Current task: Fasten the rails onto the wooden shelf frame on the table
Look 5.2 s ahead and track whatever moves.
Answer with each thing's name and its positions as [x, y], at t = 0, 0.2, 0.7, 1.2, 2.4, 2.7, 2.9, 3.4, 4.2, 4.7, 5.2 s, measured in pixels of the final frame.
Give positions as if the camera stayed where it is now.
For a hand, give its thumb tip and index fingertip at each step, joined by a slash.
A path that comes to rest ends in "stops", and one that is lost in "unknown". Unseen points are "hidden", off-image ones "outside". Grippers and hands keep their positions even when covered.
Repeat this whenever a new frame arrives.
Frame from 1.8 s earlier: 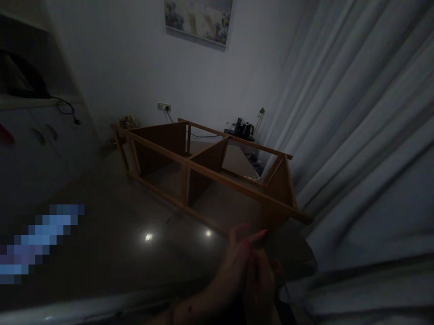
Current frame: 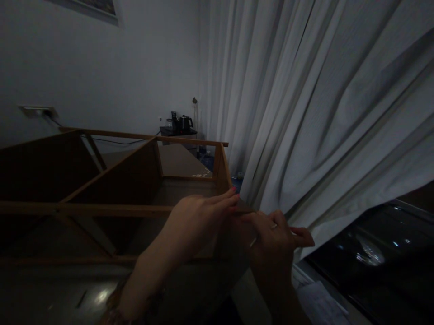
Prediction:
small metal hex key: [252, 243] [264, 231] hidden hidden hidden hidden hidden hidden hidden [261, 226] [265, 232]
left hand: [226, 208]/[238, 199] [230, 209]/[238, 199] [230, 209]/[238, 199] [235, 211]/[238, 199] [235, 209]/[239, 197] [234, 201]/[238, 187] [243, 214]/[241, 194] [236, 214]/[239, 197] stops
right hand: [238, 216]/[243, 226] [240, 212]/[259, 216] [232, 212]/[233, 213] [242, 213]/[234, 214] [235, 215]/[234, 213] [235, 215]/[234, 213] [235, 217]/[233, 213] [234, 214]/[232, 216] [235, 219]/[234, 210] [265, 231]/[255, 224] [278, 230]/[265, 228]

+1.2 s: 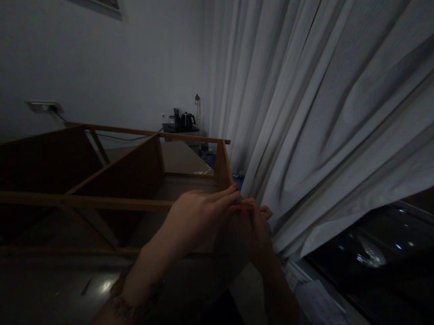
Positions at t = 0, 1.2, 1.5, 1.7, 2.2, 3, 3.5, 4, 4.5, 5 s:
small metal hex key: hidden hidden hidden hidden hidden hidden [261, 223] [265, 229] [255, 282] [247, 278]
left hand: [235, 207]/[238, 195] [235, 205]/[240, 193] [235, 197]/[239, 183] [243, 210]/[241, 191] [236, 210]/[240, 193] [236, 208]/[238, 193] [238, 209]/[238, 193] [236, 209]/[238, 192] [238, 208]/[237, 192] [239, 207]/[239, 193]
right hand: [242, 209]/[234, 210] [235, 211]/[234, 209] [235, 211]/[234, 209] [235, 213]/[233, 209] [234, 210]/[232, 212] [235, 216]/[235, 207] [265, 229]/[255, 222] [278, 227]/[265, 225] [249, 249]/[243, 265] [249, 272]/[237, 267]

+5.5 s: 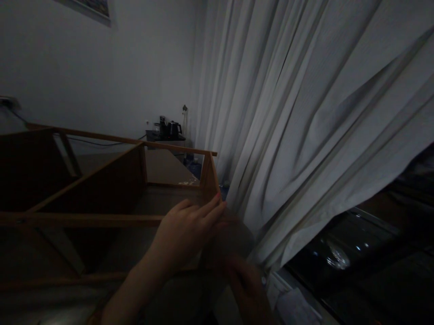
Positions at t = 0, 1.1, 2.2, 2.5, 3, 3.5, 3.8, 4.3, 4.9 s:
left hand: [225, 219]/[225, 206] [226, 219]/[225, 206] [222, 218]/[226, 206] [222, 217]/[226, 207] [231, 247]/[225, 206] [229, 244]/[225, 205] [234, 250]/[225, 205] [233, 265]/[225, 205] [236, 265]/[225, 206]
right hand: [224, 272]/[212, 264] [240, 254]/[237, 249] [219, 252]/[215, 245] [216, 261]/[216, 250] [213, 249]/[215, 240] [219, 244]/[214, 232] [229, 246]/[223, 233] [231, 253]/[230, 246] [226, 260]/[218, 247]

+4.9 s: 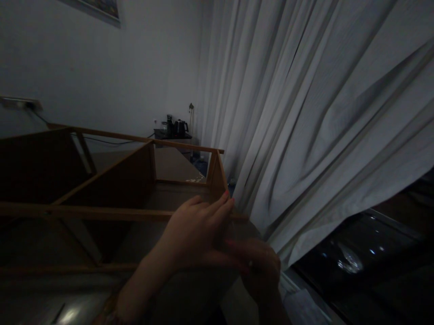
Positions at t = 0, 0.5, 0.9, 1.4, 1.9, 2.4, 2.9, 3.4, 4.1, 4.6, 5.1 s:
left hand: [246, 262]/[234, 203] [245, 271]/[235, 205] [244, 266]/[234, 205] [244, 268]/[235, 205] [242, 265]/[235, 205] [248, 267]/[235, 207] [227, 251]/[234, 205] [228, 254]/[234, 207] [227, 251]/[235, 205] [228, 254]/[235, 204] [225, 242]/[234, 205]
right hand: [235, 257]/[228, 244] [234, 265]/[224, 248] [236, 255]/[231, 245] [241, 253]/[233, 240] [239, 247]/[236, 234] unknown

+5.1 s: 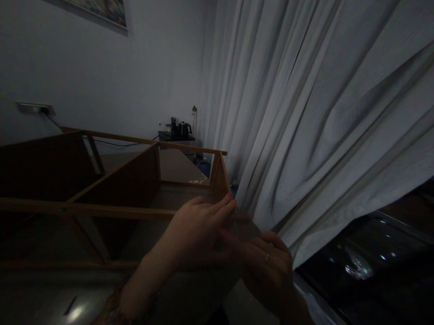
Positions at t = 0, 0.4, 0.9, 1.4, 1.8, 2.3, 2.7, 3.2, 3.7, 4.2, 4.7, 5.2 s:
small metal hex key: [235, 227] [235, 227] hidden hidden hidden hidden hidden hidden [236, 232] [239, 250] [248, 254] [246, 259]
left hand: [227, 241]/[237, 205] [221, 220]/[234, 205] [222, 219]/[234, 205] [224, 220]/[234, 207] [224, 216]/[235, 206] [225, 216]/[235, 206] [224, 216]/[236, 206] [224, 215]/[235, 206] [228, 216]/[235, 206] [236, 221]/[236, 206] [232, 219]/[238, 208] [232, 218]/[243, 211]
right hand: [236, 250]/[223, 234] [226, 259]/[226, 255] [229, 234]/[233, 245] [239, 259]/[224, 241] [240, 245]/[232, 232] [238, 252]/[220, 251] [234, 259]/[220, 243] [231, 241]/[230, 247] [235, 244]/[231, 250] [253, 262]/[244, 263] [252, 274]/[246, 277] [253, 277]/[248, 278]

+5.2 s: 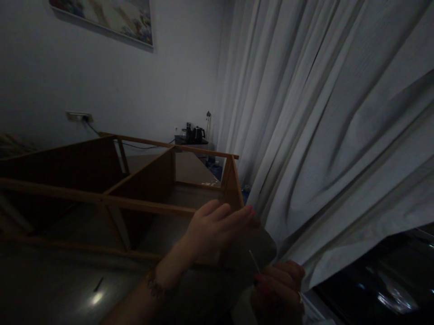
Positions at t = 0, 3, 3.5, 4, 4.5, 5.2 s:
left hand: [242, 220]/[253, 214] [246, 232]/[252, 227] [255, 230]/[247, 226] [246, 225]/[245, 229] [247, 219]/[247, 221] [247, 219]/[249, 224]

